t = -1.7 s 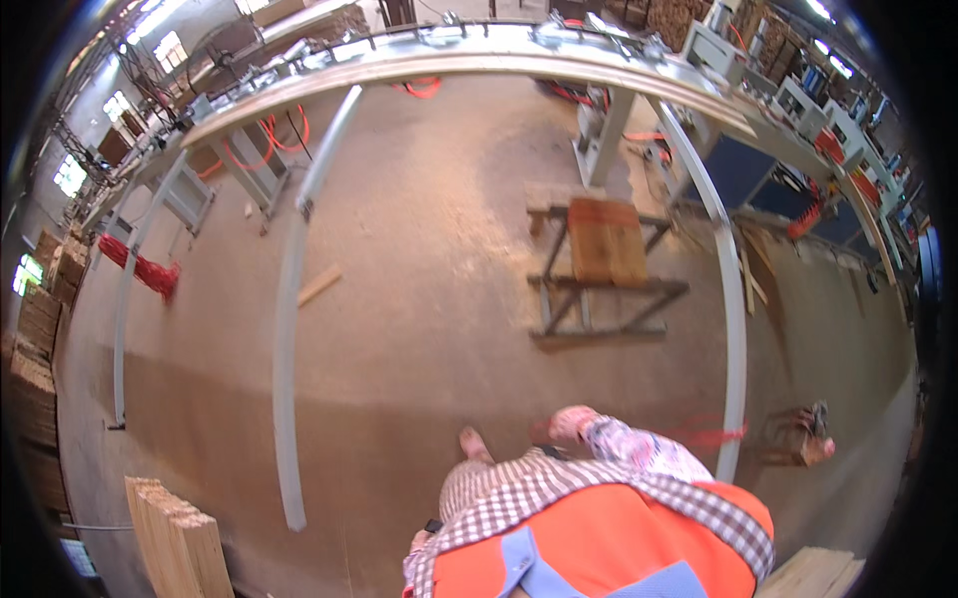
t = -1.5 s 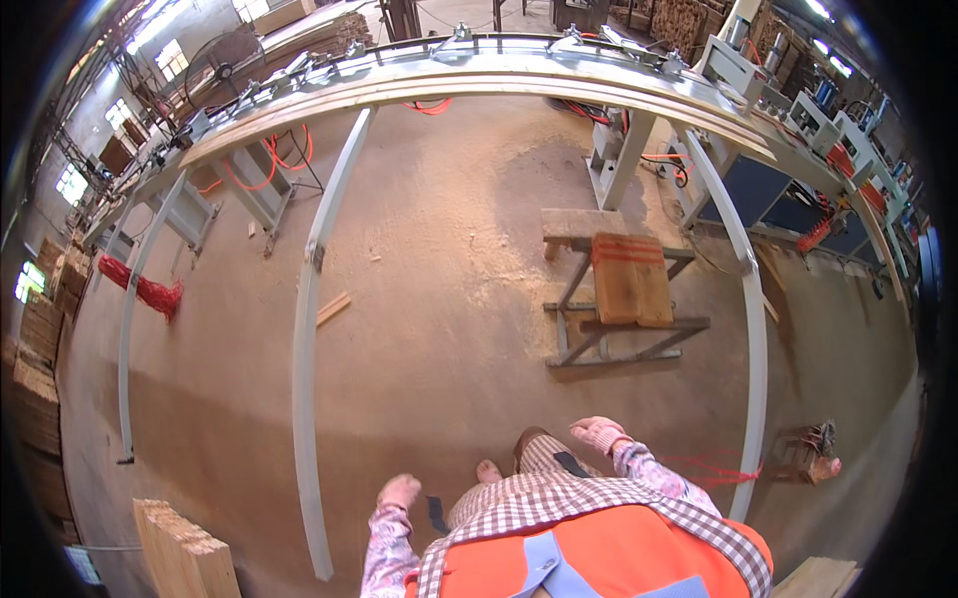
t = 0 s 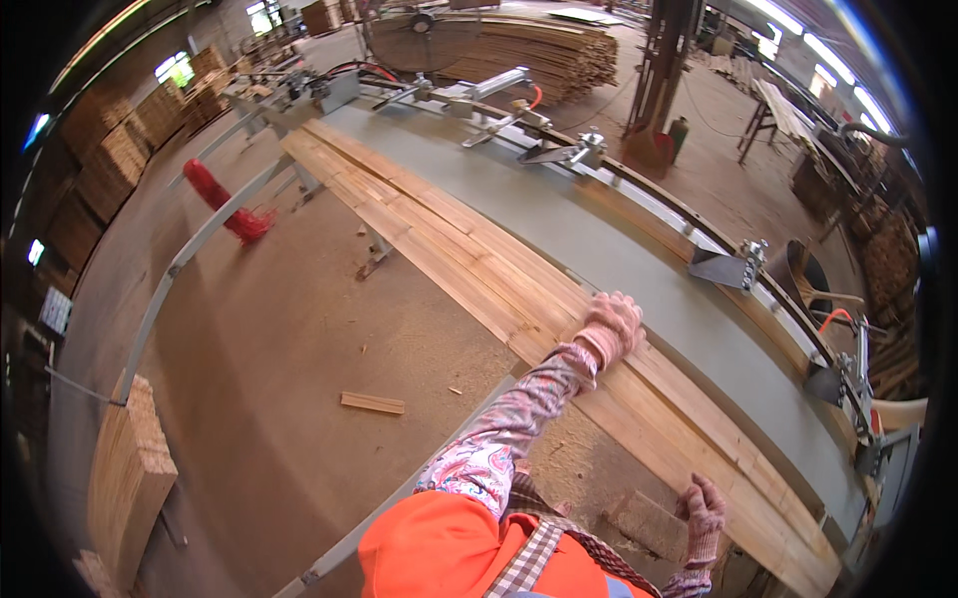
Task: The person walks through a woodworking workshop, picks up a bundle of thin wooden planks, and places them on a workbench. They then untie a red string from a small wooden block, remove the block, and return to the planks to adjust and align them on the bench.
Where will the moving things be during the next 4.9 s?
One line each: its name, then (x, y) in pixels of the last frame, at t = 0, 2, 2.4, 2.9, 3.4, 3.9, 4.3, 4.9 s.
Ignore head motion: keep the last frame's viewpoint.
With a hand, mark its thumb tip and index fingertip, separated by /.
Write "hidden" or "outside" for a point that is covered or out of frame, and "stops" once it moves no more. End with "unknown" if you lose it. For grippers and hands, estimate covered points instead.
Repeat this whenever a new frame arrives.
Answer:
bundle of long wooden planks: (546, 321) (554, 392) (560, 399) (548, 386) (536, 375) (716, 508) (707, 520) (779, 575)
long thin wooden plank: hidden (579, 353) (562, 367) (559, 374) (551, 366) hidden hidden hidden
long thin wooden plank: hidden (681, 262) (681, 262) (607, 338) (568, 367) hidden hidden hidden
left hand: (642, 332)/(629, 318) (613, 433)/(612, 428) (629, 428)/(659, 405) (621, 429)/(650, 401) (600, 447)/(630, 410) (566, 444)/(616, 406) (545, 445)/(601, 407) outside
right hand: (692, 490)/(692, 478) (663, 445)/(666, 403) (670, 456)/(658, 444) (675, 416)/(673, 374) (667, 465)/(664, 440) (680, 471)/(698, 463) (670, 479)/(692, 469) outside

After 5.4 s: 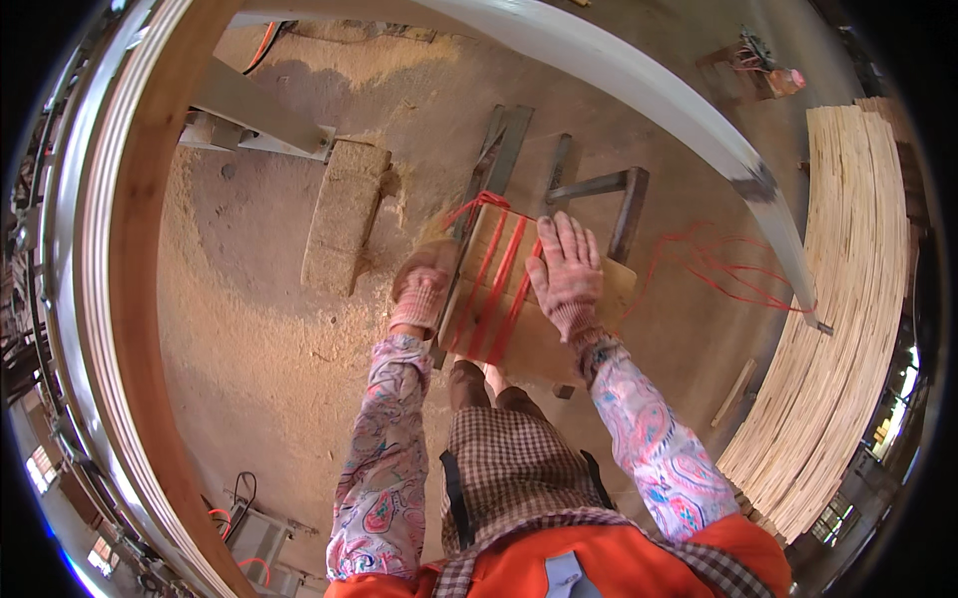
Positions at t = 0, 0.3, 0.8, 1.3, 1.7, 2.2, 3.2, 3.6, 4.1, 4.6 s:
red plastic string: (491, 277) (497, 270) (495, 272) (496, 272) (488, 226) (502, 258) (502, 258) (502, 258) (481, 262) (482, 259)
left hand: (443, 269)/(443, 257) (472, 218)/(471, 227) (475, 227)/(469, 235) (459, 223)/(454, 225) (387, 239)/(405, 249) (472, 189)/(466, 168) (459, 187)/(452, 172) (468, 206)/(466, 181) (455, 213)/(457, 195) (449, 205)/(449, 199)
right hand: (532, 259)/(546, 222) (531, 269)/(546, 230) (530, 271)/(545, 231) (530, 270)/(545, 229) (528, 275)/(544, 234) (525, 278)/(541, 237) (529, 276)/(542, 236) (525, 273)/(539, 233) (510, 272)/(526, 230) (512, 270)/(526, 229)

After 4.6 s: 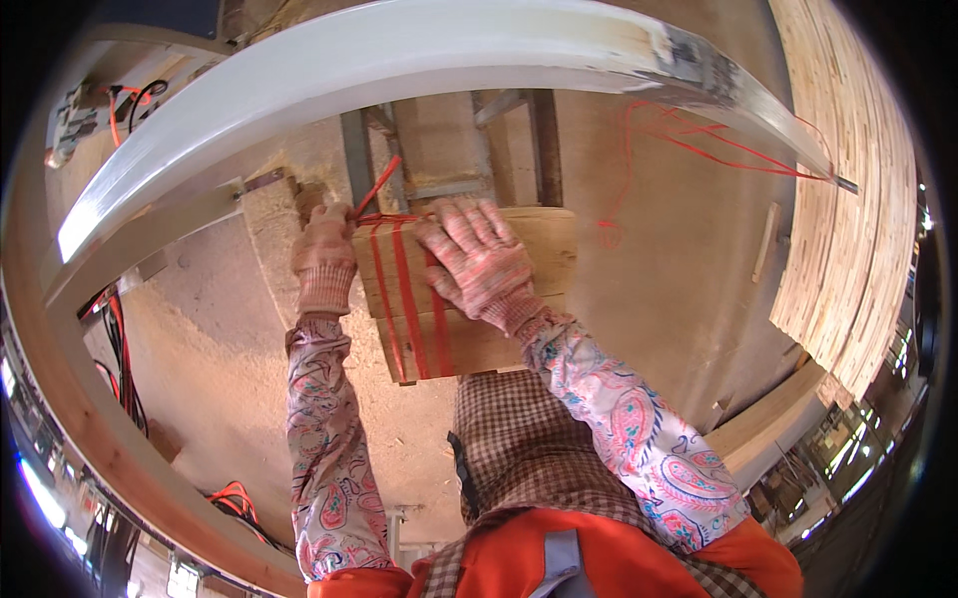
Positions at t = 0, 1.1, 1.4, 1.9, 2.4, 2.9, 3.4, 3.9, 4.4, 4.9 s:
red plastic string: (401, 269) (405, 274) (414, 289) (430, 273) (430, 250) (430, 259) (448, 255) (432, 230) (421, 274) (413, 310)
left hand: (349, 223)/(347, 214) (361, 217)/(352, 207) (309, 194)/(303, 181) (376, 201)/(368, 183) (332, 247)/(325, 236) (342, 207)/(365, 201) (361, 288)/(350, 272) (424, 234)/(401, 221) (410, 225)/(414, 216) (321, 483)/(335, 489)
right hand: (431, 273)/(422, 225) (410, 222)/(414, 196) (366, 203)/(384, 193) (391, 183)/(406, 183) (426, 96)/(414, 107) (457, 141)/(468, 135) (546, 120)/(566, 137) (406, 162)/(414, 168) (444, 123)/(433, 105) (447, 347)/(431, 321)

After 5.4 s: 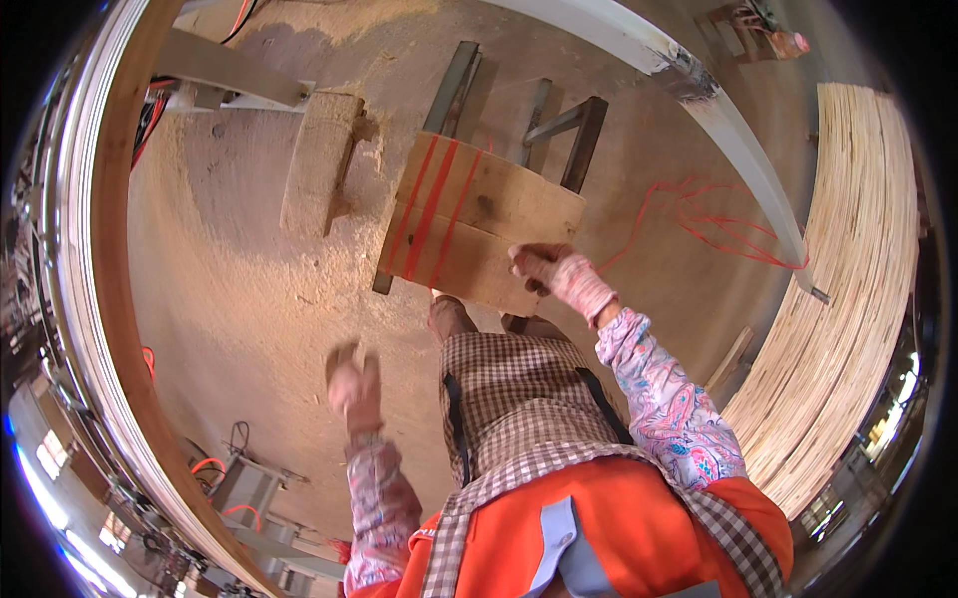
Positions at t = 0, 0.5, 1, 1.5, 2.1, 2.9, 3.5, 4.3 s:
red plastic string: (430, 209) (430, 177) (424, 172) (420, 208) (429, 192) (414, 245) (432, 181) (328, 247)
left hand: (371, 354)/(353, 342) (430, 218)/(419, 221) (413, 210)/(377, 206) (389, 167)/(373, 166) (422, 216)/(400, 212) (321, 492)/(328, 489) (443, 219)/(423, 219) (155, 590)/(157, 567)
right hand: (518, 253)/(515, 263) (519, 298)/(515, 287) (522, 287)/(524, 283) (491, 274)/(496, 248) (761, 263)/(730, 230) (535, 271)/(516, 276) (539, 275)/(532, 269) (534, 234)/(488, 256)

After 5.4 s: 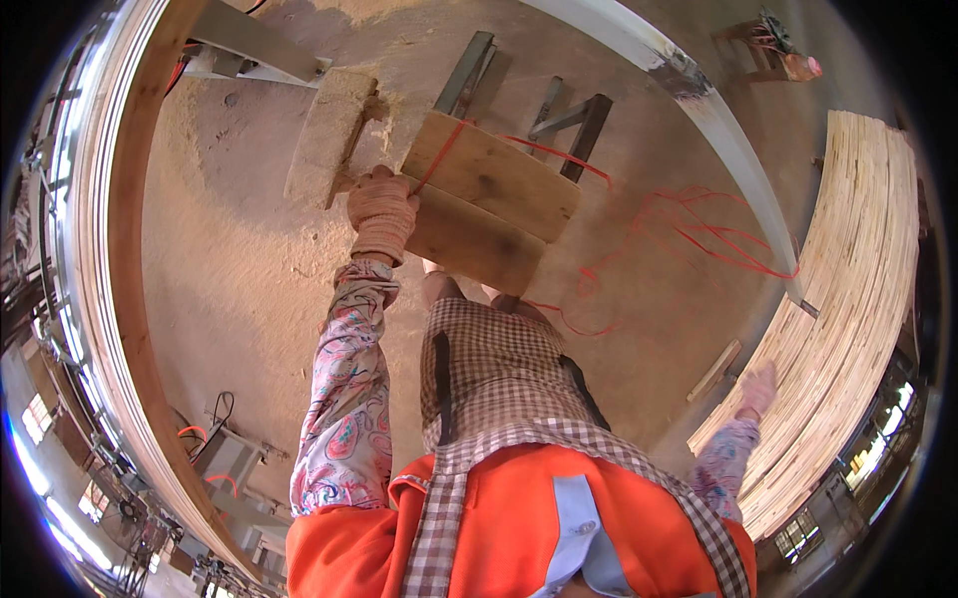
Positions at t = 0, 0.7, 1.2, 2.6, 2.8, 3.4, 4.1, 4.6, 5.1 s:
red plastic string: (439, 161) (308, 310) (379, 353) (691, 451) (672, 443) (761, 298) (728, 246) (728, 246) hidden
left hand: (415, 197)/(394, 179) (220, 426)/(210, 406) outside (606, 447)/(620, 435) (590, 435)/(605, 421) (538, 342)/(532, 327) (555, 363)/(549, 349) (538, 418)/(529, 392) (369, 485)/(319, 510)
right hand: (755, 369)/(766, 360) (452, 322)/(444, 281) (386, 566)/(324, 549) (751, 582)/(760, 572) (757, 596)/(761, 592) (834, 335)/(839, 330) (834, 280)/(840, 276) (743, 305)/(738, 282) (312, 467)/(256, 467)

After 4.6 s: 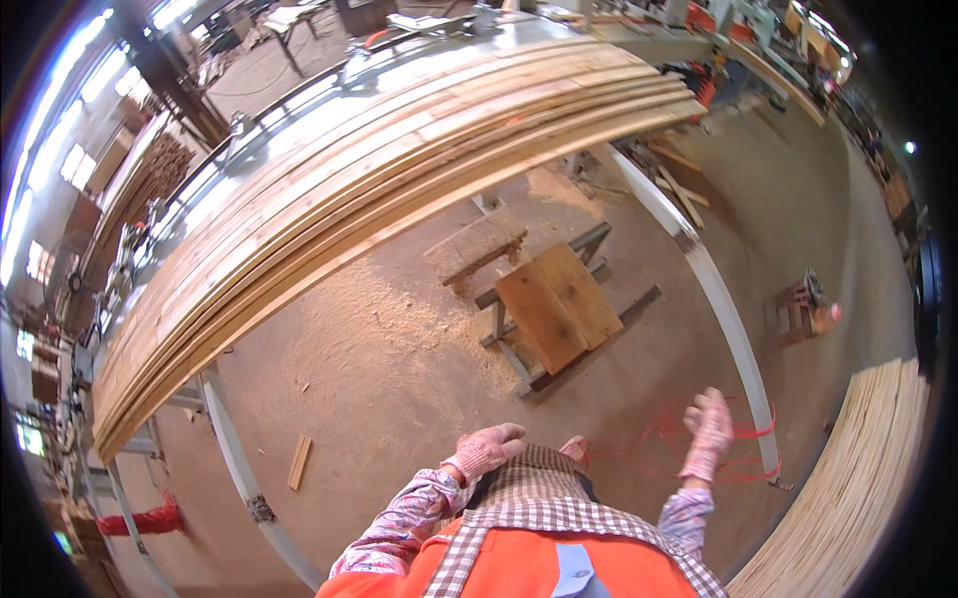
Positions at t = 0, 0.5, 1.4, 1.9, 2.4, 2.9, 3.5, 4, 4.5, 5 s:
bundle of long wooden planks: (352, 202) (352, 202) (244, 309) (235, 324) (230, 325) (227, 325) (224, 324) (232, 323) (222, 319) (227, 313)
long thin wooden plank: hidden hidden (233, 286) (230, 295) (224, 310) (223, 318) (217, 316) (221, 319) stops
long thin wooden plank: hidden hidden (268, 284) (268, 284) (255, 290) (263, 325) (258, 322) (264, 324) stops
long thin wooden plank: hidden hidden (243, 263) (243, 263) (243, 263) (243, 263) (219, 287) (240, 309) stops
long thin wooden plank: hidden hidden (196, 241) (196, 241) (196, 241) (196, 241) (196, 241) (200, 288) (208, 293) (214, 292)
long thin wooden plank: hidden hidden (195, 225) (195, 225) (195, 225) (195, 225) (195, 225) (195, 225) (208, 268) (209, 283)
long thin wooden plank: hidden hidden hidden hidden hidden hidden hidden (189, 238) (189, 238) (216, 231)
left hand: (520, 446)/(521, 434) (356, 400)/(313, 366) (278, 277)/(273, 252) (285, 261)/(265, 235) (264, 243)/(256, 250) (264, 243)/(260, 270) (266, 242)/(242, 231) (264, 238)/(249, 238) (258, 236)/(235, 227) (255, 228)/(248, 237)
right hand: (713, 401)/(711, 390) (388, 296)/(377, 251) (308, 220)/(314, 223) (330, 228)/(305, 227) (311, 218)/(284, 215) (295, 221)/(279, 219) (297, 204)/(288, 210) (296, 216)/(294, 224) (297, 207)/(280, 205) (299, 184)/(275, 181)

